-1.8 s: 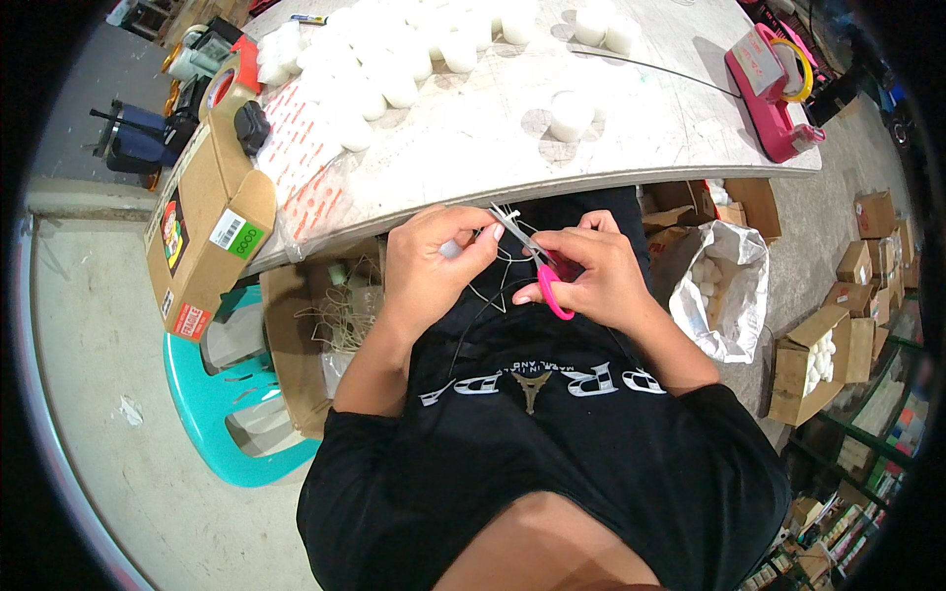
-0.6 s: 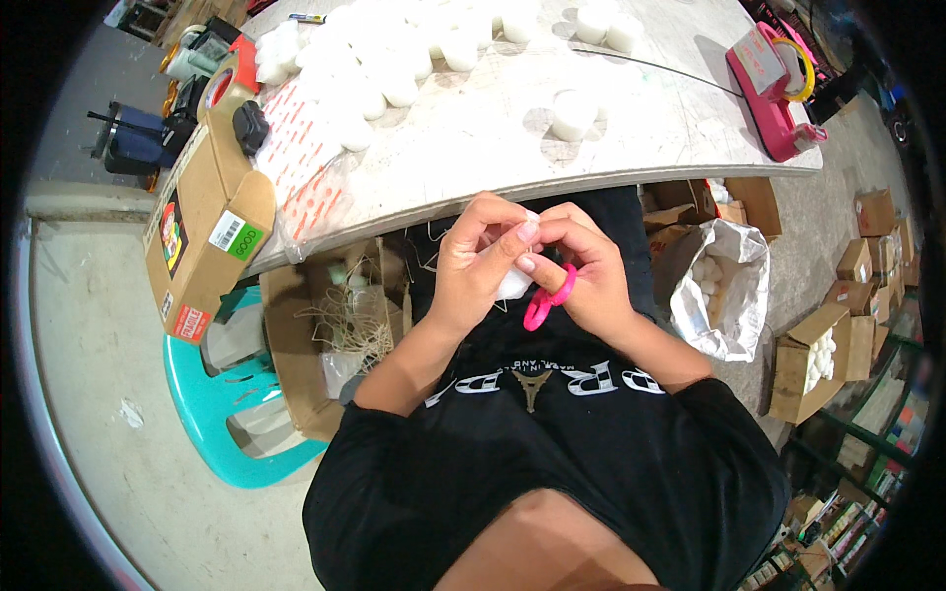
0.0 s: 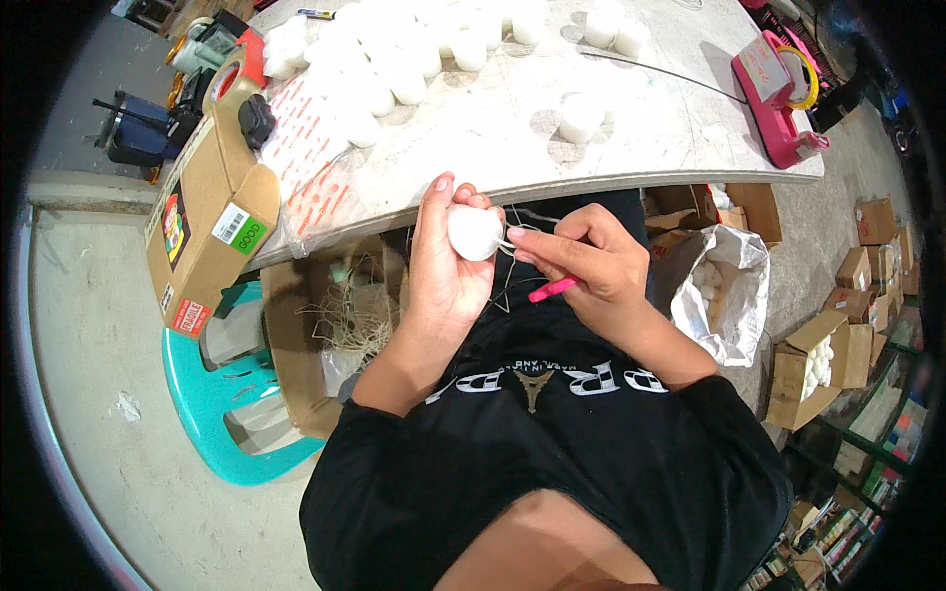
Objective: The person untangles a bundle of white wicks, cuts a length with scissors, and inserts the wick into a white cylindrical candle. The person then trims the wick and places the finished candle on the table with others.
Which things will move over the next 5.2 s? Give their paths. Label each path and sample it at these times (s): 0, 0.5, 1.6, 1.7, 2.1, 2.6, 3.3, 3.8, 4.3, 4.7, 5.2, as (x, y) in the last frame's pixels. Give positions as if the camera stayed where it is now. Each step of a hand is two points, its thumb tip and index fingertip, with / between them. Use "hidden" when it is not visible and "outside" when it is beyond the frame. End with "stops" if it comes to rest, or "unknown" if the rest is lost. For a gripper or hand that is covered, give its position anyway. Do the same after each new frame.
pink-handled scissors: (559, 287) (558, 288) (577, 274) (577, 278) (589, 272) (576, 268) (572, 277) (547, 300) (556, 298) (554, 317) (560, 340)
white cylindrical candle: (475, 232) (473, 232) (503, 231) (495, 224) (491, 219) (500, 240) (486, 246) (490, 267) (478, 261) (483, 271) (495, 279)
white wick string: (507, 244) (505, 245) (540, 235) (545, 226) (543, 218) (539, 230) (532, 227) (525, 259) (519, 249) (526, 269) (536, 289)
left hand: (439, 182)/(453, 178) (430, 188)/(431, 179) (539, 268)/(512, 197) (531, 256)/(503, 190) (507, 236)/(482, 177) (529, 243)/(520, 225) (510, 242)/(514, 247) (521, 258)/(518, 255) (513, 257)/(511, 252) (513, 267)/(510, 267) (528, 289)/(523, 276)
right hand: (528, 260)/(520, 230) (521, 254)/(521, 235) (546, 238)/(554, 216) (545, 242)/(553, 213) (568, 229)/(565, 213) (549, 236)/(544, 203) (552, 231)/(558, 218) (533, 257)/(535, 245) (525, 260)/(524, 242) (526, 281)/(533, 265) (534, 298)/(546, 284)

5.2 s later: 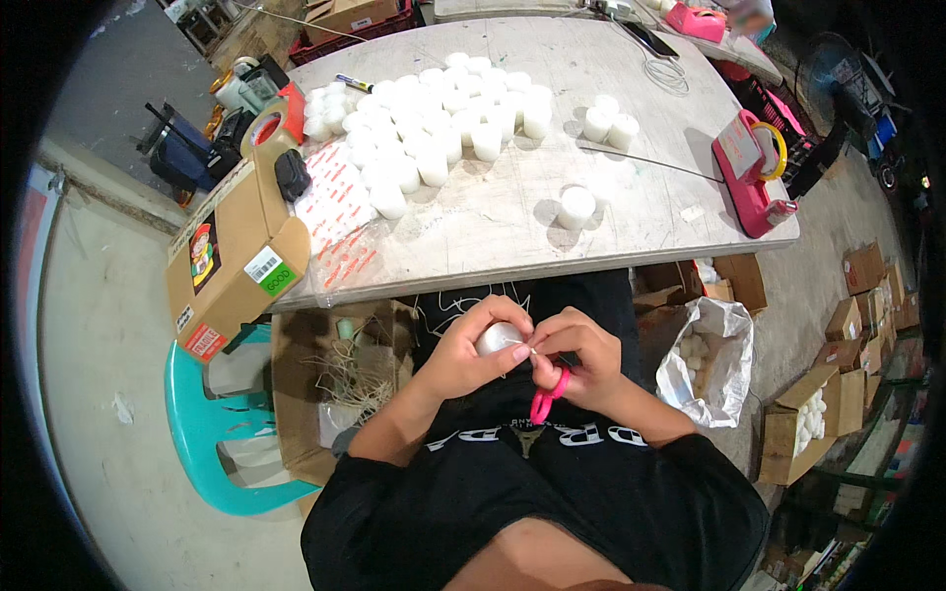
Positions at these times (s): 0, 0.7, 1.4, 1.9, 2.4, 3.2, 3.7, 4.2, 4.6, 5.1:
pink-handled scissors: (551, 393) (555, 362) (550, 356) (555, 340) (567, 399) (578, 346) (549, 374) (539, 369) (542, 368) (568, 311)
white cylindrical candle: (498, 341) (498, 339) (491, 325) (485, 310) (482, 284) (484, 320) (490, 336) (496, 336) (500, 340) (476, 300)
white wick string: (532, 350) (529, 312) (518, 317) (515, 304) (513, 343) (501, 296) (536, 278) (563, 311) (563, 311) hidden
left hand: (525, 350)/(521, 340) (517, 320)/(523, 318) (511, 318)/(508, 311) (500, 313)/(492, 276) (500, 292)/(457, 235) (478, 293)/(498, 292) (496, 341)/(527, 307) (495, 330)/(536, 314) (500, 338)/(542, 320) (459, 282)/(499, 266)
right hand: (530, 358)/(541, 346) (540, 327)/(542, 315) (530, 326)/(532, 312) (532, 311)/(520, 278) (553, 377)/(536, 373) (598, 370)/(541, 323) (547, 403)/(527, 382) (528, 395)/(522, 379) (525, 390)/(523, 378) (534, 324)/(537, 298)

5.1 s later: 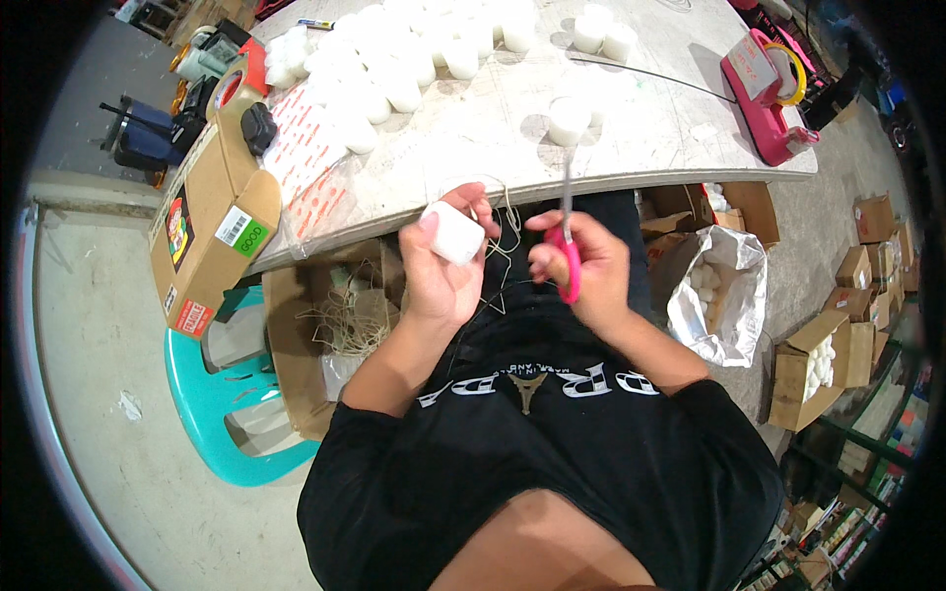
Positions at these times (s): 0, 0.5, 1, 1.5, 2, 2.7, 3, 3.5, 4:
pink-handled scissors: (566, 239) (580, 300) (666, 349) (621, 363) (568, 303) (579, 282) (599, 270) (569, 265) (550, 264)
white cylindrical candle: (452, 233) (499, 240) (511, 248) (510, 262) (504, 258) (520, 268) (532, 111) stops
white cylindrical candle: (359, 136) (359, 136) (359, 136) (359, 136) (359, 136) (359, 136) (359, 136) (353, 138) (438, 170)
left hand: (435, 214)/(482, 192) (473, 206)/(512, 225) (480, 206)/(523, 231) (477, 215)/(521, 239) (473, 215)/(516, 235) (538, 268)/(539, 245) (539, 140)/(526, 91) (373, 143)/(353, 119) (462, 183)/(438, 132)
right hand: (527, 256)/(531, 226) (526, 276)/(539, 254) (582, 328)/(584, 301) (548, 322)/(537, 280) (526, 303)/(523, 262) (562, 242)/(543, 211) (586, 226)/(579, 216) (547, 230)/(544, 214) (534, 212)/(527, 213)

